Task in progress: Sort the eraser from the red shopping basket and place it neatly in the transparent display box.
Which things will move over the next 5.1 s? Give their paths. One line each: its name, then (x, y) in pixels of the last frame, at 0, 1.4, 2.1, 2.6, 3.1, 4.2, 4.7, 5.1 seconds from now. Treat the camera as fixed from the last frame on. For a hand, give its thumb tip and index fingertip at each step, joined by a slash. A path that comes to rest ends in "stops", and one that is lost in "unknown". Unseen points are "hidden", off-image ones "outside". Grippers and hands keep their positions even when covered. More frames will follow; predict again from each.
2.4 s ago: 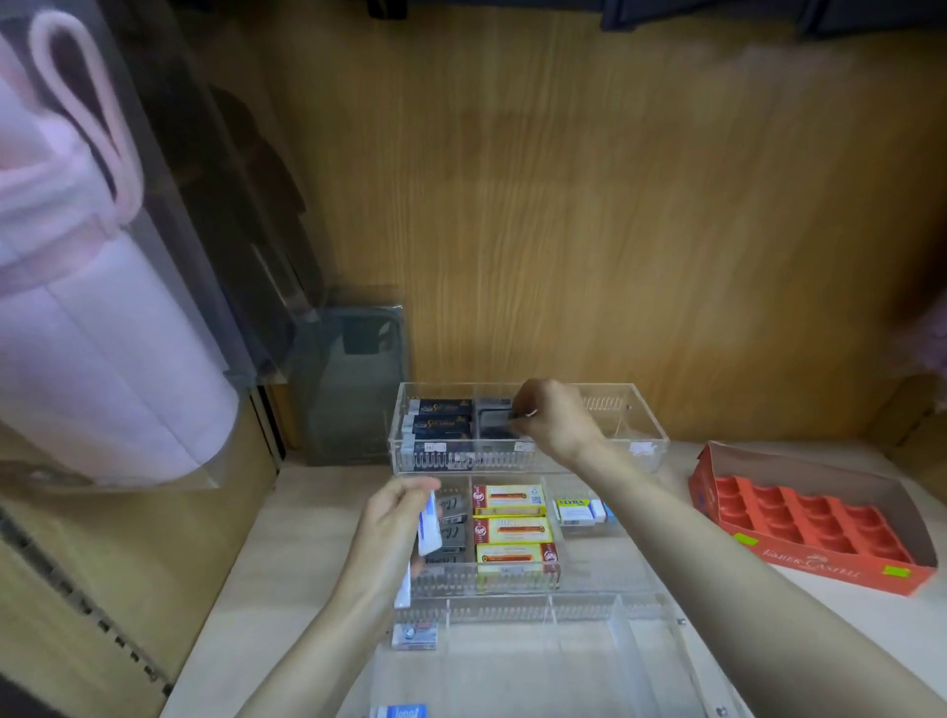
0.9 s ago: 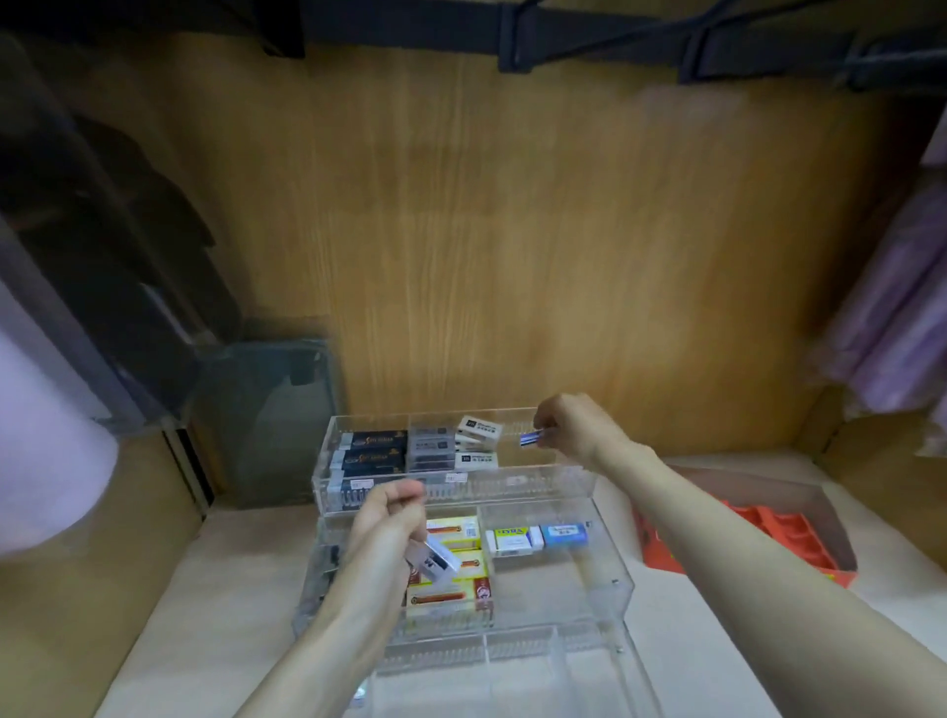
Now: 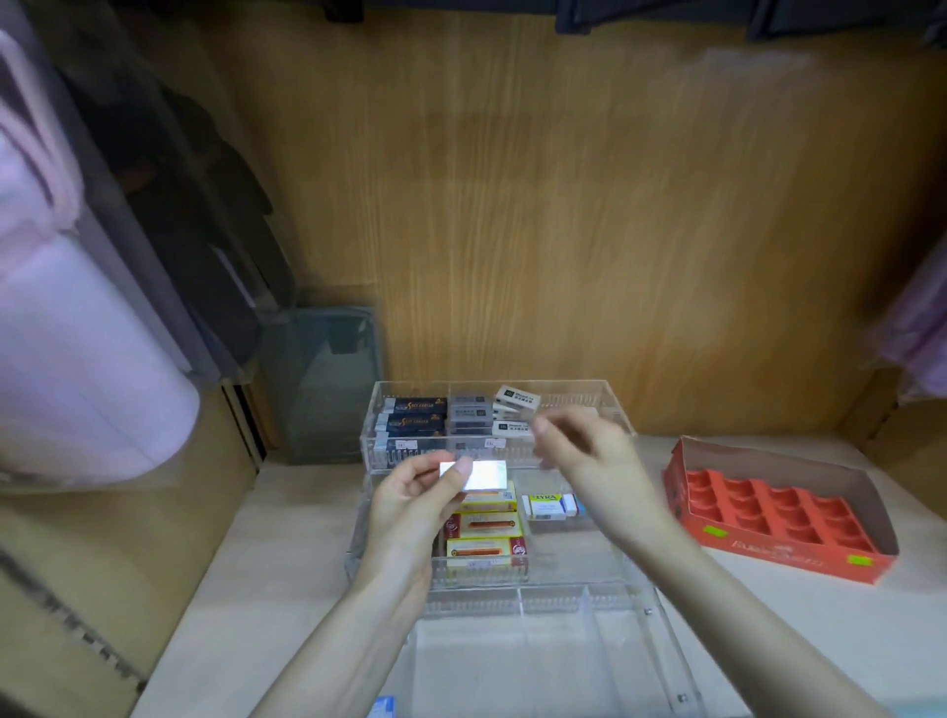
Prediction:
white MONO eraser: (473, 474) (642, 657) (642, 698) stops
left hand: (469, 460)/(459, 452) outside/(524, 677) outside outside outside outside outside outside
right hand: (530, 426)/(529, 442) (647, 662)/(631, 629) outside outside outside outside outside outside

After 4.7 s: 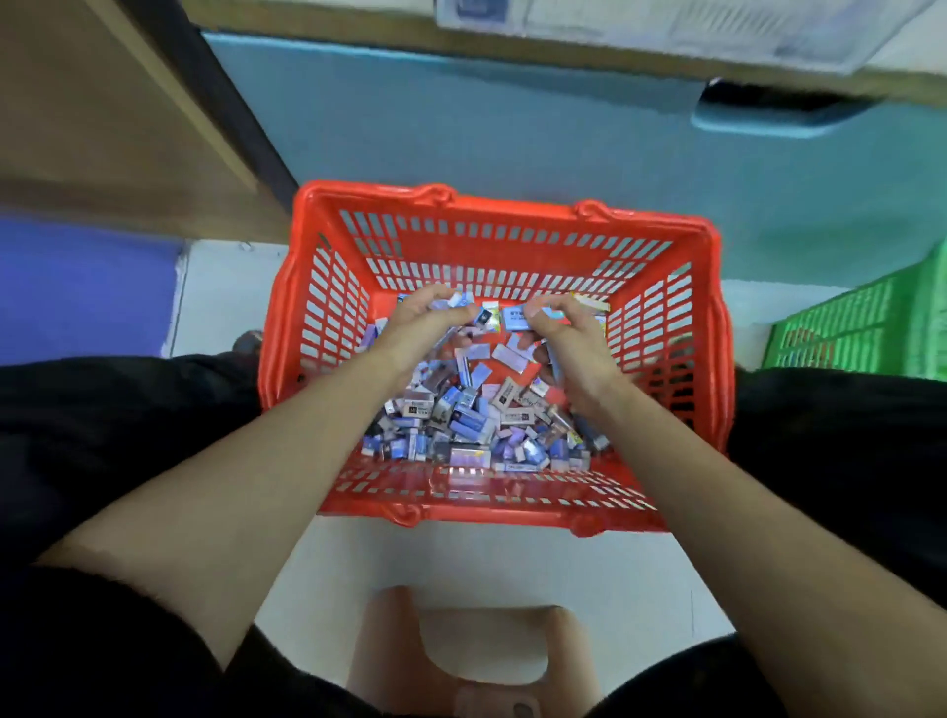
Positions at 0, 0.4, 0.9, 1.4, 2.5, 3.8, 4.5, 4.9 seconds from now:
pale blue eraser with black logo: (515, 317) (585, 184) outside outside outside outside outside outside
blue MONO eraser: hidden (664, 285) (876, 114) outside outside hidden hidden hidden
small blue eraser with black end: (459, 301) (510, 175) outside outside outside outside outside outside
grey eraser with black logo: hidden (467, 247) (527, 94) outside hidden hidden hidden hidden
left hand: (481, 309)/(466, 297) (525, 196)/(524, 171) outside outside outside outside outside outside
right hand: (524, 307)/(528, 314) (598, 206)/(597, 160) (707, 20)/outside outside outside outside outside outside

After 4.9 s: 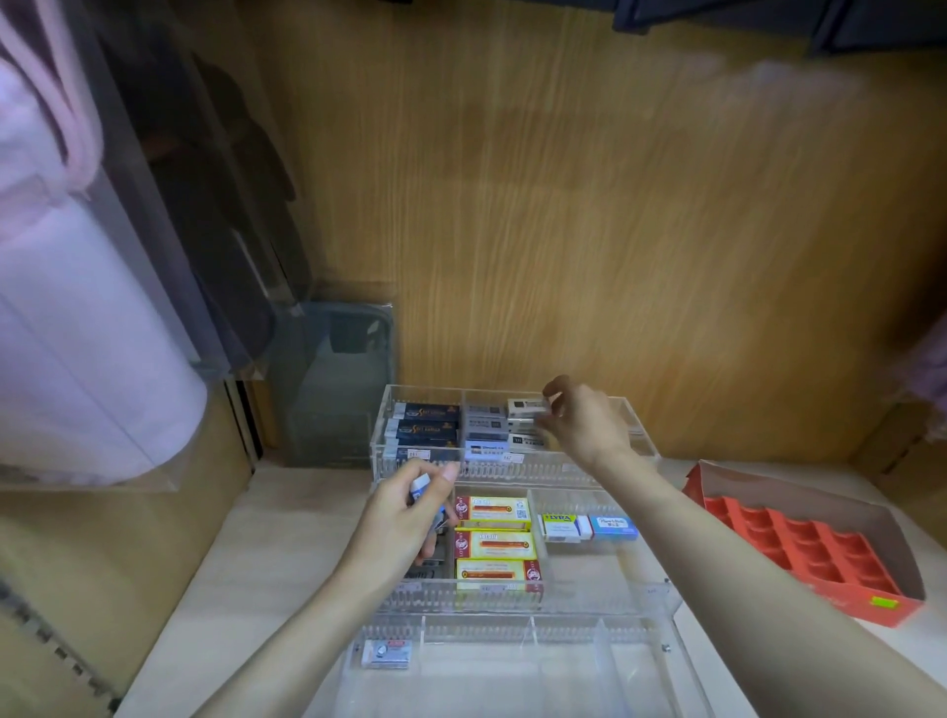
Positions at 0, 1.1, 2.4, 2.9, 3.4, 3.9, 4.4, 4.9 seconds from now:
blue MONO eraser: hidden hidden (560, 514) (650, 638) (650, 704) stops
small blue eraser with black end: (422, 487) (420, 490) (464, 516) (543, 684) outside outside outside (464, 690)
left hand: (455, 464)/(454, 487) (454, 470)/(452, 491) (532, 492)/(511, 520) (527, 628)/(572, 655) (527, 683)/(541, 695) (504, 689)/(503, 700) outside outside/(349, 700)
right hand: (534, 415)/(543, 395) (550, 447)/(561, 429) (548, 526)/(554, 480) (652, 661)/(636, 611) (667, 697)/(639, 664) (708, 667)/(655, 634) outside (470, 699)/(471, 667)

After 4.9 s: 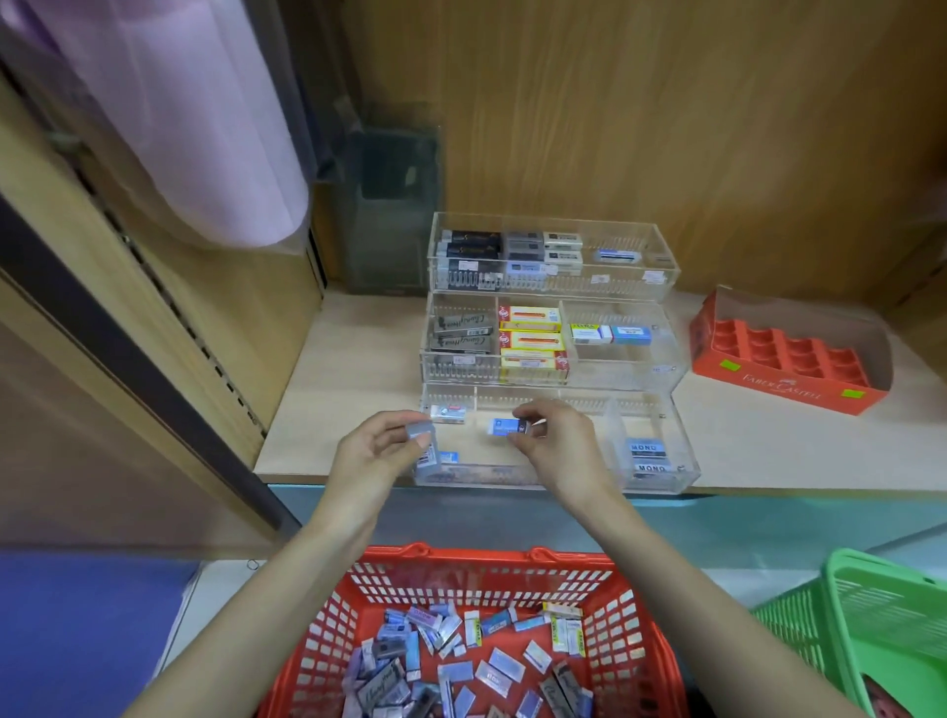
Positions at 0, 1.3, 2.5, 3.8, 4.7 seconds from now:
small blue eraser with black end: (507, 428) (492, 413) stops
grey eraser with black logo: (423, 444) (465, 425) (490, 410) (526, 253) hidden
left hand: (429, 436)/(430, 417) (446, 421)/(449, 392) (458, 402)/(469, 396) (506, 326)/(485, 349) (419, 621)/(414, 599)
right hand: (511, 434)/(512, 418) (484, 428)/(482, 421) (487, 418)/(506, 393) (533, 260)/(541, 255) (535, 653)/(525, 659)

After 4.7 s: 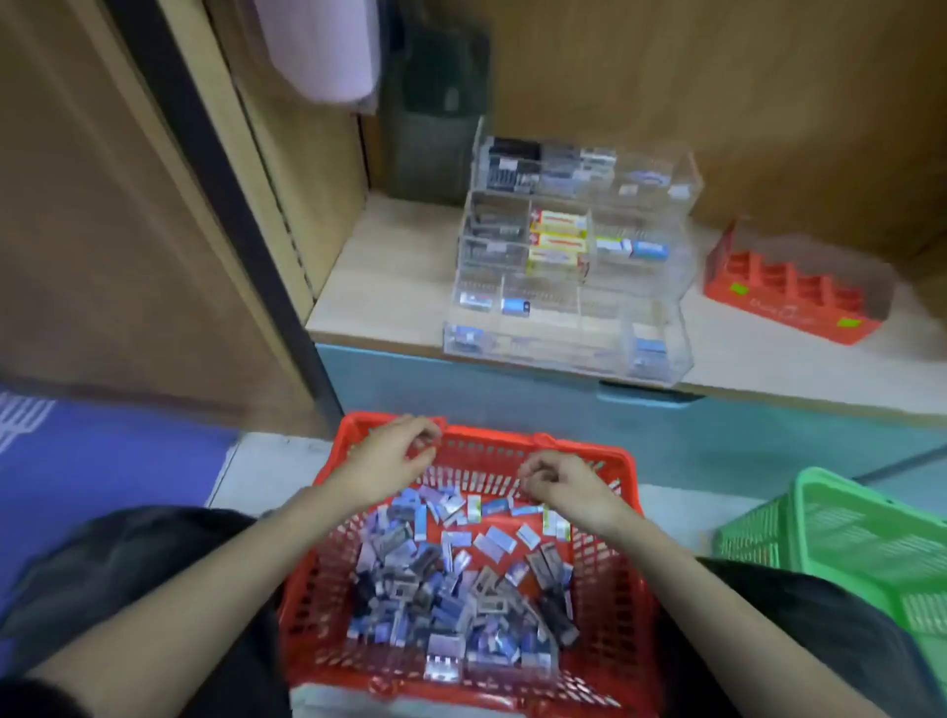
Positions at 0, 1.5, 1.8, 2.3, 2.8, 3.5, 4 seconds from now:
lavender MONO eraser: hidden (472, 580) (471, 554) (489, 484) (483, 418) (491, 378) (520, 353)
large blue eraser with black end: hidden (465, 586) (483, 544) (477, 494) (490, 393) (482, 353) (510, 325)
pale blue eraser with barcode: hidden hidden hidden hidden hidden (459, 393) (494, 370)
grey eraser with script lettering: hidden hidden (436, 540) (457, 475) (447, 429) hidden hidden
small blue eraser with white tip: hidden hidden (418, 538) (417, 494) (418, 451) (429, 406) (469, 388)
left hand: (439, 451)/(435, 442) (428, 568)/(431, 555) (433, 547)/(434, 526) (438, 495)/(451, 474) (484, 436)/(480, 412) (472, 354)/(488, 359) (504, 337)/(523, 344)
right hand: (532, 492)/(524, 489) (461, 591)/(464, 582) (476, 552)/(480, 542) (490, 476)/(489, 471) (483, 410)/(480, 387) (496, 377)/(496, 336) (528, 346)/(512, 355)

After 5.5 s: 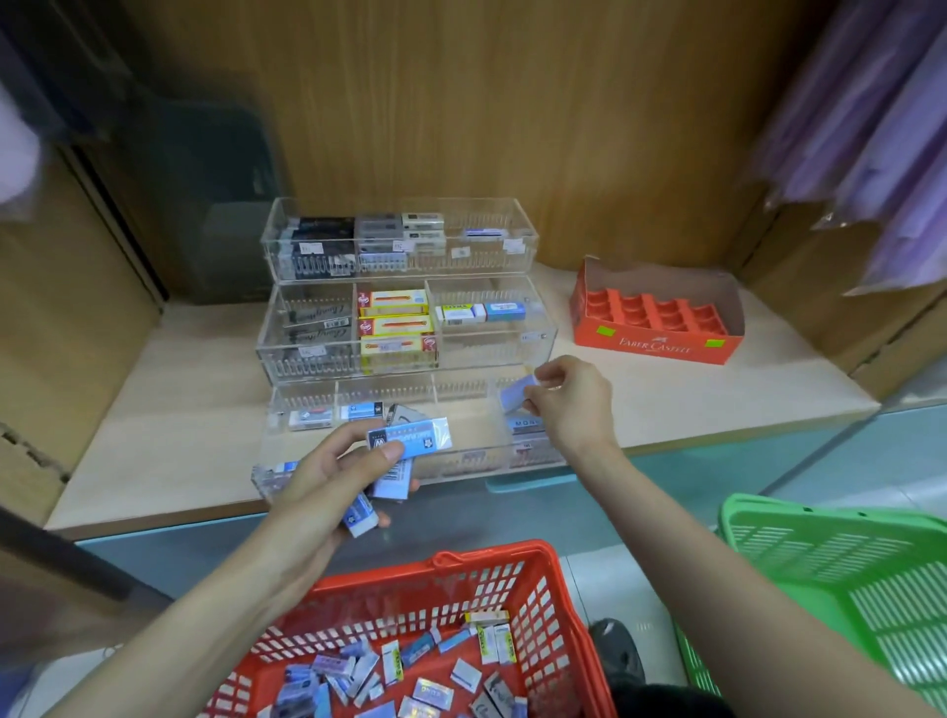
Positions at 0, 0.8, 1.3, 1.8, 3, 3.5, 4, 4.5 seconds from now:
large blue eraser with black end: (410, 438) (390, 447) (359, 466) (446, 450) (449, 405) (422, 419) stops
pale blue eraser with barcode: (392, 478) (375, 488) (341, 493) (323, 464) (338, 452) (361, 500) (367, 460) (353, 478)
grey eraser with script lettering: (405, 415) (381, 421) (328, 453) (302, 452) (322, 430) (356, 477) (316, 474) (318, 454)
small blue eraser with white tip: (358, 514) (332, 526) (292, 555) (279, 547) (296, 530) (303, 587) (272, 549) (274, 545)
left hand: (397, 449)/(405, 422) (381, 459)/(383, 427) (360, 514)/(354, 447) (338, 487)/(326, 437) (350, 472)/(339, 419) (401, 540)/(381, 471) (316, 459)/(328, 449) (325, 461)/(329, 430)
right hand: (539, 389)/(534, 375) (503, 402)/(482, 400) (374, 470)/(372, 454) (447, 443)/(455, 431) (474, 407)/(476, 397) (359, 485)/(384, 505) (391, 474)/(386, 449) (357, 497)/(358, 448)

